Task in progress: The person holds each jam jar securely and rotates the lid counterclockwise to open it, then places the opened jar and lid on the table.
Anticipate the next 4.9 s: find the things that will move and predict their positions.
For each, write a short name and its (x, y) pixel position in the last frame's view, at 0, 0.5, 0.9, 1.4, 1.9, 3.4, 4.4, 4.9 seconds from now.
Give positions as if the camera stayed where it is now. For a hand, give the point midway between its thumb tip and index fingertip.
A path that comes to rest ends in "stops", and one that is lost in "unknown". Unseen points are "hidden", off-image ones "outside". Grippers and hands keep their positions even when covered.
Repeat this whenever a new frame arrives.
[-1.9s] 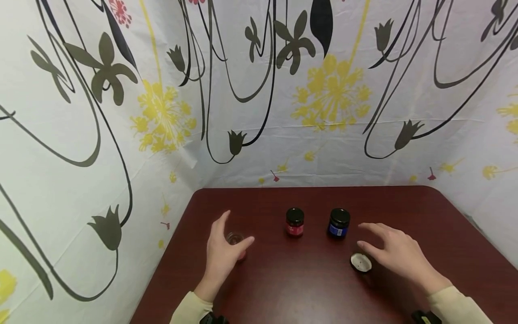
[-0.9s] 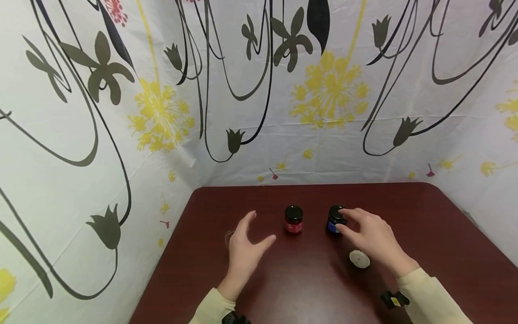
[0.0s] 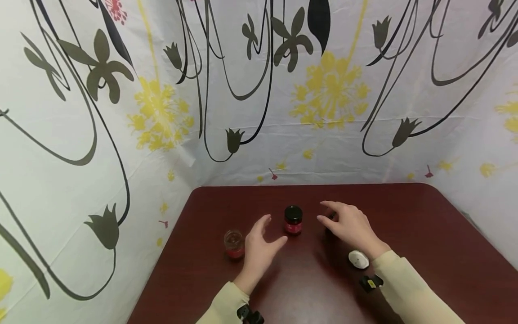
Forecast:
left hand: (283, 225) (286, 225) (289, 225) (290, 225) (294, 225) (299, 223) stops
right hand: (323, 211) (315, 210) (312, 210) (308, 212) (305, 214) stops

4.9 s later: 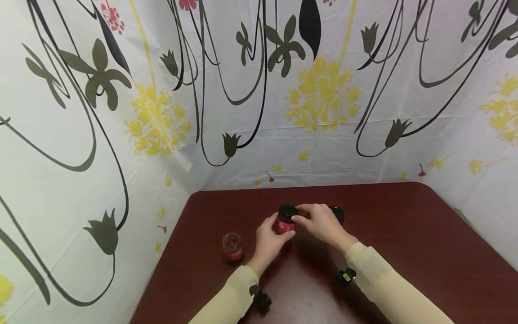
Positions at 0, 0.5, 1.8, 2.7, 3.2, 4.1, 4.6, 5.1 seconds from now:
jam jar with pink-red label: (284, 224) (283, 227) (280, 230) (283, 232) (286, 236) (288, 239) (287, 241) (283, 242)
black jar lid with white inside: (287, 212) (287, 215) (286, 219) (288, 221) (292, 224) (294, 227) (293, 229) (288, 230)
left hand: (294, 222) (293, 224) (290, 228) (292, 231) (295, 235) (296, 238) (295, 239) (292, 241)
right hand: (298, 214) (299, 217) (296, 221) (295, 222) (296, 226) (298, 228) (298, 230) (295, 230)

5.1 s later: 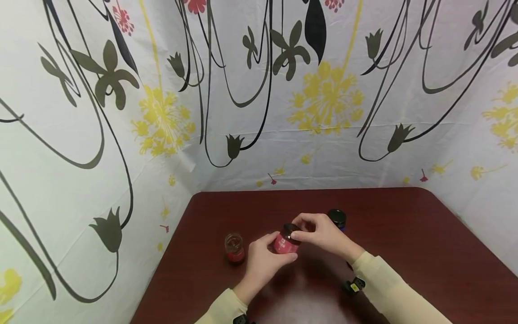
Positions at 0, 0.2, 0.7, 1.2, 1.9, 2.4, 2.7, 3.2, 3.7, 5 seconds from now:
jam jar with pink-red label: (286, 243) (284, 241) (285, 242) (287, 245) (288, 247) (288, 248) (288, 249) (289, 250) stops
black jar lid with white inside: (291, 231) (289, 230) (290, 231) (293, 233) (293, 235) (293, 237) (293, 237) (294, 239) (295, 240) (299, 240)
left hand: (295, 242) (293, 241) (294, 243) (298, 245) (299, 247) (299, 249) (299, 249) (300, 251) (301, 253) (303, 254)

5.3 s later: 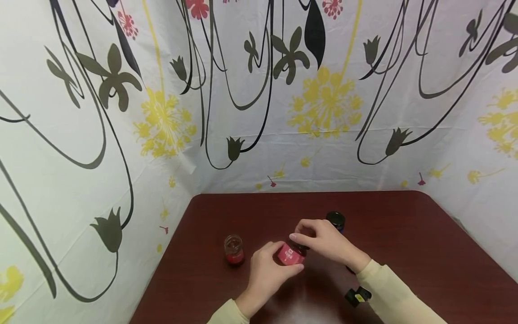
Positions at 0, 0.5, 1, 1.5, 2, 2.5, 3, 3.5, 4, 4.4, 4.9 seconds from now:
jam jar with pink-red label: (292, 253) (292, 253) (291, 255) (292, 257) (291, 257) (292, 258) (293, 259) (290, 260) (288, 262) stops
black jar lid with white inside: (299, 242) (299, 243) (298, 243) (297, 245) (297, 245) (298, 246) (302, 248) (299, 250) (297, 253) stops
left hand: (302, 255) (301, 255) (302, 256) (301, 257) (302, 258) (302, 259) (303, 261) (301, 263) (299, 266) stops
right hand: (298, 238) (298, 238) (299, 240) (300, 241) (300, 242) (301, 242) (301, 241) (298, 244) (297, 247) stops

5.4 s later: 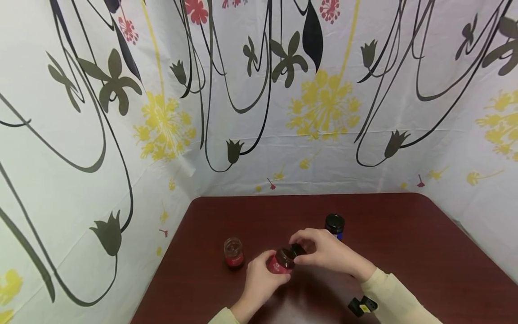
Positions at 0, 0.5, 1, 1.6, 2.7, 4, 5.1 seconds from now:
jam jar with pink-red label: (281, 262) (276, 258) (272, 253) (269, 249) (263, 243) (259, 238) (257, 235)
black jar lid with white inside: (298, 252) (304, 252) (310, 254) (317, 256) (330, 262) (348, 257) (362, 251)
left hand: (290, 264) (284, 259) (281, 254) (279, 252) (273, 244) (267, 237) (262, 234)
right hand: (297, 253) (302, 253) (309, 254) (316, 257) (335, 261) (355, 257) (365, 250)

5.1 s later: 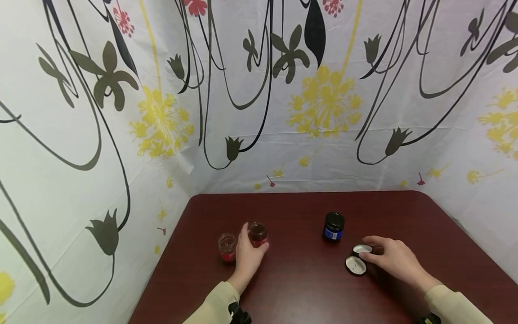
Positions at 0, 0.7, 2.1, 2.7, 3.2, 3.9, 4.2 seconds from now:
left hand: (262, 232) (264, 232) (266, 226) (273, 221) (287, 220) (305, 222) (313, 221)
right hand: (366, 249) (370, 251) (373, 249) (377, 240) (371, 230) (360, 219) (353, 218)

